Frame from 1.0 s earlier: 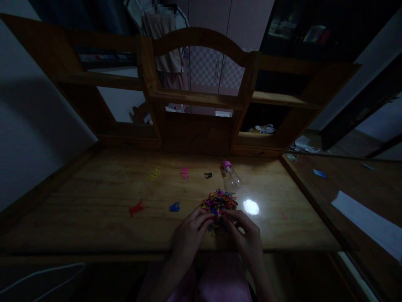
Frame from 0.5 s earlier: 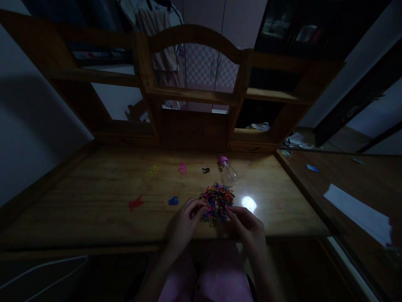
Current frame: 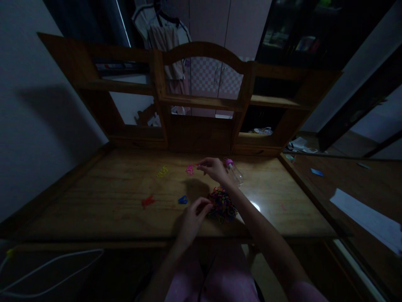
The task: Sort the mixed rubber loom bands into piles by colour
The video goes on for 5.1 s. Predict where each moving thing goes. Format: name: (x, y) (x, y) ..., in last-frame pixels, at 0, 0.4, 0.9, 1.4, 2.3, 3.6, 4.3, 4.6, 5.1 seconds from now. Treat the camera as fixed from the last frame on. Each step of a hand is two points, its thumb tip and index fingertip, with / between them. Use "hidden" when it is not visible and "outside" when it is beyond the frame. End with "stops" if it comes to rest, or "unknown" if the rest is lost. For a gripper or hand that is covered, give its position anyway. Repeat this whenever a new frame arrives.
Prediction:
red loom bands: (211, 204) (212, 205) (212, 205) (211, 206) (205, 212) hidden hidden hidden hidden
left hand: (211, 205)/(212, 206) (212, 205)/(212, 206) (212, 205)/(213, 205) (211, 204)/(213, 204) (200, 212)/(209, 204) (213, 208)/(218, 204) (219, 201)/(219, 203) (215, 200)/(218, 199) (215, 201)/(217, 200)
right hand: (199, 168)/(198, 166) (195, 166)/(193, 160) (195, 167)/(191, 167) (209, 174)/(207, 172) (220, 215)/(211, 206) (258, 201)/(253, 200) (253, 201)/(248, 201) stops

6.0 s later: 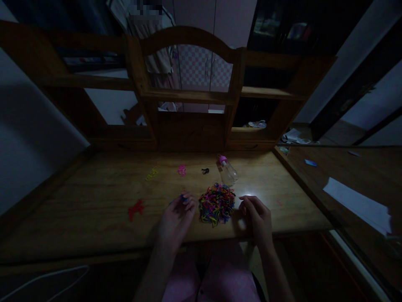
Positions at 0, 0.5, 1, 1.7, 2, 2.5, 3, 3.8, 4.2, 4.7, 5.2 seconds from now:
blue loom band: (183, 199) (156, 206) hidden hidden hidden hidden hidden hidden hidden hidden hidden
left hand: (184, 199)/(182, 196) (152, 198)/(163, 196) (167, 196)/(176, 192) (206, 217)/(208, 214) (206, 215)/(205, 214) (203, 209)/(205, 208) (208, 209)/(210, 210) (206, 205)/(203, 197) (202, 202)/(201, 200) (202, 206)/(205, 202) (205, 206)/(216, 202)
right hand: (246, 200)/(241, 200) (246, 200)/(242, 201) (246, 200)/(241, 200) (246, 200)/(241, 200) (246, 200)/(241, 200) (245, 200)/(240, 200) (245, 200)/(240, 201) (232, 221)/(233, 221) (228, 220)/(230, 222) (232, 217)/(234, 219) (237, 211)/(233, 208)

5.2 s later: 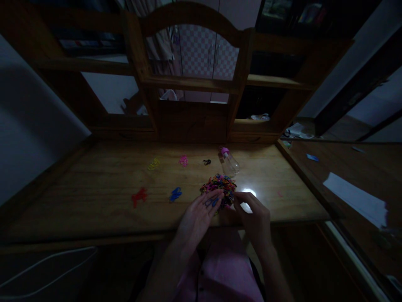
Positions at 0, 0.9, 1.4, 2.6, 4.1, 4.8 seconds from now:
blue loom bands: (212, 201) (216, 205) (162, 193) hidden hidden hidden
left hand: (206, 195)/(217, 191) (199, 201)/(211, 191) (155, 187)/(168, 179) (201, 201)/(203, 196) (204, 198)/(207, 194) (205, 203)/(205, 203)
right hand: (238, 201)/(234, 197) (231, 207)/(227, 197) (247, 202)/(243, 197) (249, 200)/(246, 196) (234, 204)/(233, 203) (237, 199)/(238, 201)

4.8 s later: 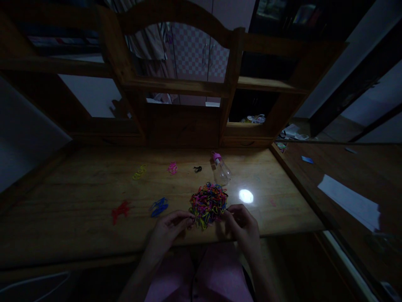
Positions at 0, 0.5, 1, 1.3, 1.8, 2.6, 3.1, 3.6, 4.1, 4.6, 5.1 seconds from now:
black loom bands: hidden hidden hidden (188, 217) (189, 216) (200, 225) (186, 213) (161, 195) hidden hidden hidden
left hand: (191, 218)/(193, 217) (191, 219)/(195, 213) (190, 219)/(195, 216) (186, 216)/(190, 214) (186, 216)/(190, 212) (201, 232)/(206, 216) (177, 212)/(182, 196) (151, 190)/(158, 181) (194, 154)/(201, 158) (176, 204)/(184, 202) (175, 227)/(182, 227)
right hand: (227, 212)/(228, 214) (218, 193)/(216, 188) (222, 194)/(219, 193) (221, 196)/(220, 197) (222, 198)/(219, 198) (213, 219)/(205, 208) (249, 203)/(240, 197) (244, 197)/(236, 199) (243, 200)/(236, 201) (234, 192)/(231, 188) (232, 188)/(230, 189)

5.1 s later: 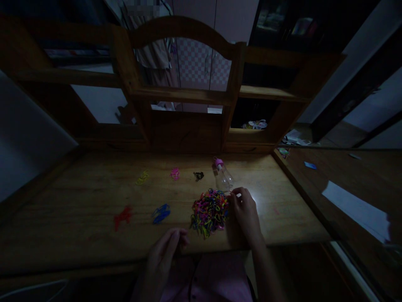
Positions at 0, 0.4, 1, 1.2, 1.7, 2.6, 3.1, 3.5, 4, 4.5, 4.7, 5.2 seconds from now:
red loom bands: hidden hidden hidden hidden (207, 207) (208, 209) (129, 209) hidden hidden hidden hidden hidden
left hand: (178, 235)/(184, 236) (200, 204)/(199, 203) (208, 197)/(205, 199) (204, 199)/(202, 200) (200, 202)/(210, 198) (199, 200)/(212, 195) (116, 208)/(127, 194) unknown
right hand: (235, 195)/(232, 196) (237, 196)/(235, 197) (230, 202)/(224, 201) (227, 203)/(223, 202) (231, 198)/(229, 196) (228, 203)/(222, 201) (239, 208)/(234, 212) (240, 207)/(237, 219) (242, 209)/(239, 222) stops

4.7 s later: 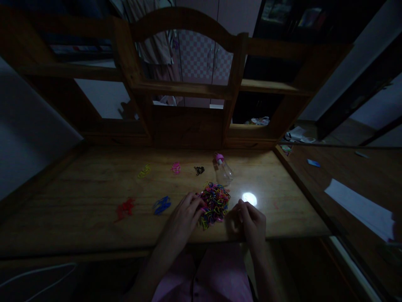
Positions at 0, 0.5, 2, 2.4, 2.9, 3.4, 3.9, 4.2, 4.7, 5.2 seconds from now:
pink loom band: hidden (200, 208) (176, 166) hidden hidden hidden hidden hidden hidden hidden
purple loom band: hidden hidden hidden hidden hidden hidden hidden hidden (194, 197) (202, 194)
left hand: (203, 209)/(206, 207) (200, 209)/(204, 208) (179, 169)/(184, 166) (210, 199)/(214, 196) (211, 212)/(217, 213) (212, 225)/(214, 223) (206, 213)/(208, 216) (195, 198)/(194, 198) (192, 201)/(196, 190) (201, 199)/(205, 192)
right hand: (241, 203)/(236, 213) (241, 203)/(237, 214) (240, 204)/(238, 216) (235, 203)/(234, 204) (225, 218)/(224, 217) (224, 218)/(222, 219) (237, 210)/(234, 211) stops

